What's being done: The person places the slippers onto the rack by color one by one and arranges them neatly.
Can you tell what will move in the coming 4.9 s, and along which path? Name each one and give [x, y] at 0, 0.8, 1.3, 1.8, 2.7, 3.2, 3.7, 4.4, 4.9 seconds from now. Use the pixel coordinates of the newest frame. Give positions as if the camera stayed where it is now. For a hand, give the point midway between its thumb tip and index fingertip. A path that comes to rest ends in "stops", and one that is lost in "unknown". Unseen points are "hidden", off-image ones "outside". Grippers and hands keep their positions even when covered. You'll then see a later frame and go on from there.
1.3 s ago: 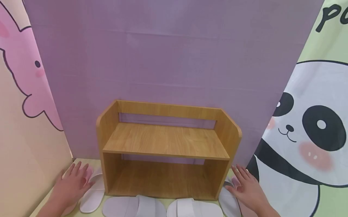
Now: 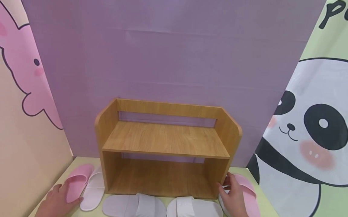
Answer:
pink slipper: [78, 181] [78, 181] [77, 178] [77, 167] [77, 151] [76, 141] [73, 131] [87, 122] [107, 120]
left hand: [87, 186] [86, 189] [85, 183] [84, 176] [87, 163] [86, 155] [83, 147] [97, 138] [115, 135]

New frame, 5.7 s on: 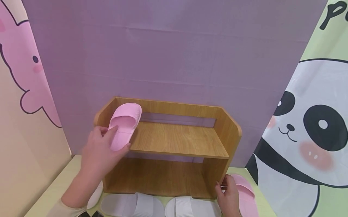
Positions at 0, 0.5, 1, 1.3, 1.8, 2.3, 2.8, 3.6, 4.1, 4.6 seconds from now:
pink slipper: [124, 125] [126, 127] [128, 130] [126, 131] [126, 131] [125, 131] [124, 134] stops
left hand: [132, 135] [134, 135] [136, 138] [135, 139] [134, 139] [133, 137] [128, 139] [111, 161] [116, 165] [115, 167]

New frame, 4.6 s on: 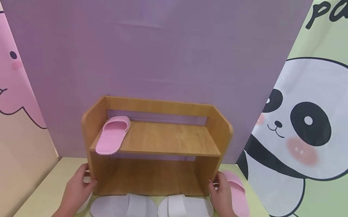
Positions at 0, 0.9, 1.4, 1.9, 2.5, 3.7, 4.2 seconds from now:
pink slipper: [237, 192] [237, 192] [234, 188] [234, 188] [235, 188] [242, 174] [245, 165]
right hand: [216, 174] [238, 188] [240, 194] [240, 198] [241, 199] [245, 184] [245, 176]

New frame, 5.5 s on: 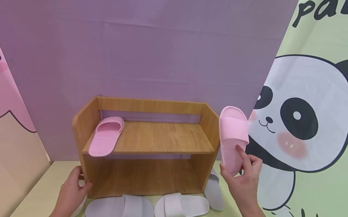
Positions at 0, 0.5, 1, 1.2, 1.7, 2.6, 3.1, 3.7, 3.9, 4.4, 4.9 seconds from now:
pink slipper: [233, 139] [209, 139] [176, 140] [167, 138] [151, 135] [138, 132] [136, 132] [133, 134] stops
right hand: [233, 155] [213, 155] [184, 154] [175, 152] [159, 146] [145, 144] [142, 144] [136, 149] [135, 148] [136, 147] [143, 145]

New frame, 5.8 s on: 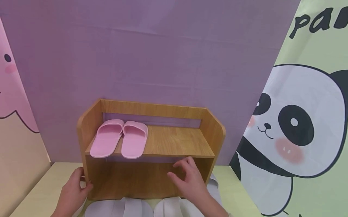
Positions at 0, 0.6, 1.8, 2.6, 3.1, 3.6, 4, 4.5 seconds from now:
right hand: [177, 169] [190, 175] [214, 187] [218, 192] [216, 194] stops

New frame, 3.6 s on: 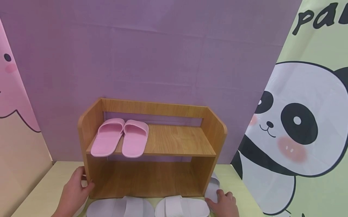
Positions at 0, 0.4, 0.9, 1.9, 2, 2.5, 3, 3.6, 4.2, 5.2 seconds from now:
pale gray slipper: [213, 190] [212, 188] [213, 187] [220, 174] [222, 172] [229, 165] [239, 153] [239, 140] [211, 136] [191, 136]
right hand: [216, 193] [216, 193] [216, 193] [225, 182] [226, 180] [234, 174] [244, 166] [247, 157] [222, 151] [204, 147]

